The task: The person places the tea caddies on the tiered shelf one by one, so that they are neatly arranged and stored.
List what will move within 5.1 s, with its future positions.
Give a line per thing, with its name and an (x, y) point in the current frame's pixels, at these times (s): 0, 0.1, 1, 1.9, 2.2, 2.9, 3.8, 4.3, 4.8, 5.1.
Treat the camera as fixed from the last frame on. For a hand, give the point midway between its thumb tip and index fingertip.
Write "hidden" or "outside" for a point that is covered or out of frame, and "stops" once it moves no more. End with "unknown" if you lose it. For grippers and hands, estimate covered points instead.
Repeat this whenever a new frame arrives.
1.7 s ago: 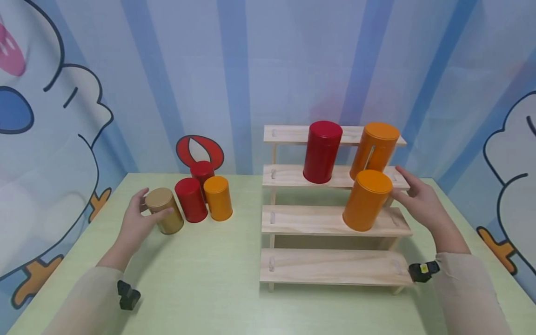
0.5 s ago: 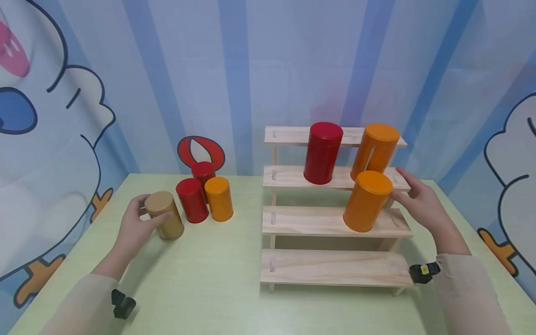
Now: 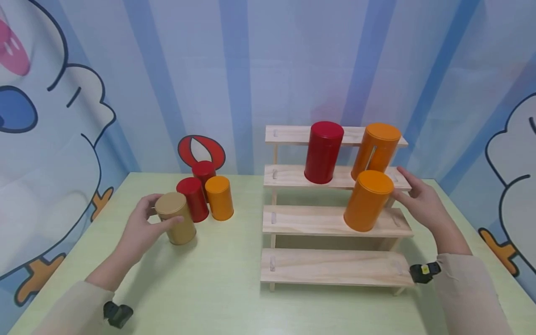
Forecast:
gold tea caddy: (176, 218) (183, 219) (228, 206) (282, 198) (292, 197) (314, 198) (322, 199) stops
left hand: (180, 200) (187, 201) (232, 191) (282, 184) (293, 182) (314, 184) (323, 183) stops

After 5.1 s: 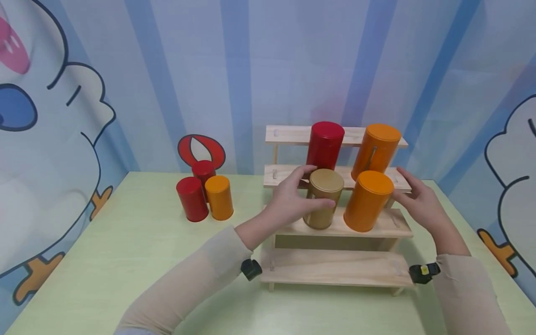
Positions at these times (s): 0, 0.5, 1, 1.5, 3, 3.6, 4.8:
left hand: (322, 183) (306, 181) (241, 174) (202, 173) (194, 186) stops

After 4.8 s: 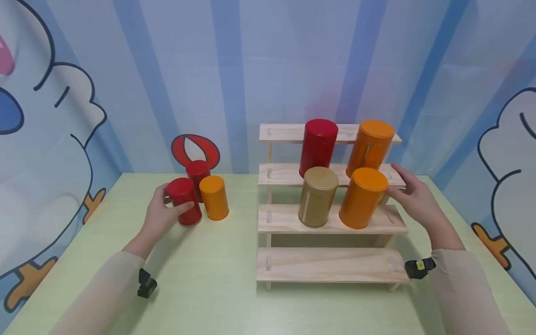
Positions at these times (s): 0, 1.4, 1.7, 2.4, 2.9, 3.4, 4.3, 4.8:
red tea caddy: (184, 201) (223, 231) (238, 234) (300, 244) (339, 254) (370, 253) (384, 249) (386, 250)
left hand: (187, 190) (229, 218) (242, 220) (299, 229) (335, 239) (365, 238) (378, 235) (380, 237)

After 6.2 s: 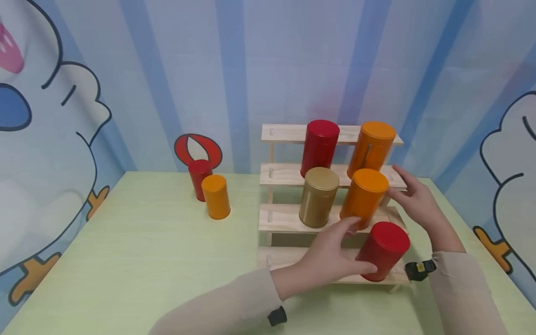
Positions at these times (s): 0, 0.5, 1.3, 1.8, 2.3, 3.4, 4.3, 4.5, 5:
orange tea caddy: (216, 197) (216, 197) (216, 197) (216, 197) (216, 197) (216, 196) (216, 198) (217, 202) (220, 219)
left hand: (362, 235) (319, 227) (247, 190) (224, 177) (219, 177) (220, 186) (222, 187) (222, 191) (228, 206)

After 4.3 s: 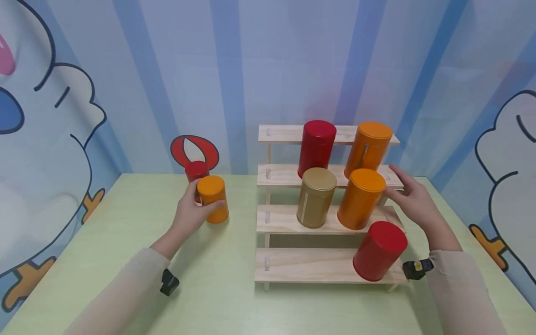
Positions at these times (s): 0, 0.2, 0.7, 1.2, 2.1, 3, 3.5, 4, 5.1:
orange tea caddy: (213, 199) (214, 203) (218, 220) (236, 238) (290, 247) (332, 250) (341, 249) stops
left hand: (219, 188) (220, 192) (225, 208) (243, 224) (294, 233) (332, 235) (341, 235) (344, 237) (325, 231)

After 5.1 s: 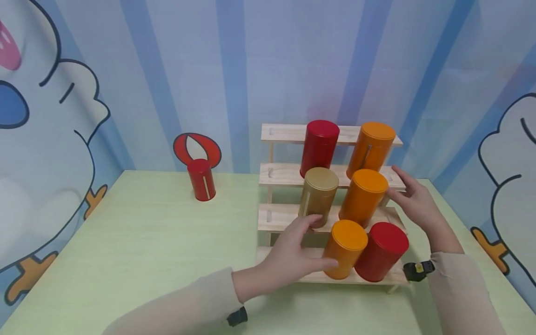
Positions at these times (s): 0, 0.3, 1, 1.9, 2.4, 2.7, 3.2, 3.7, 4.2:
left hand: (326, 231) (290, 220) (224, 174) (202, 158) (202, 164) (203, 167) (204, 172) (205, 171) (206, 165)

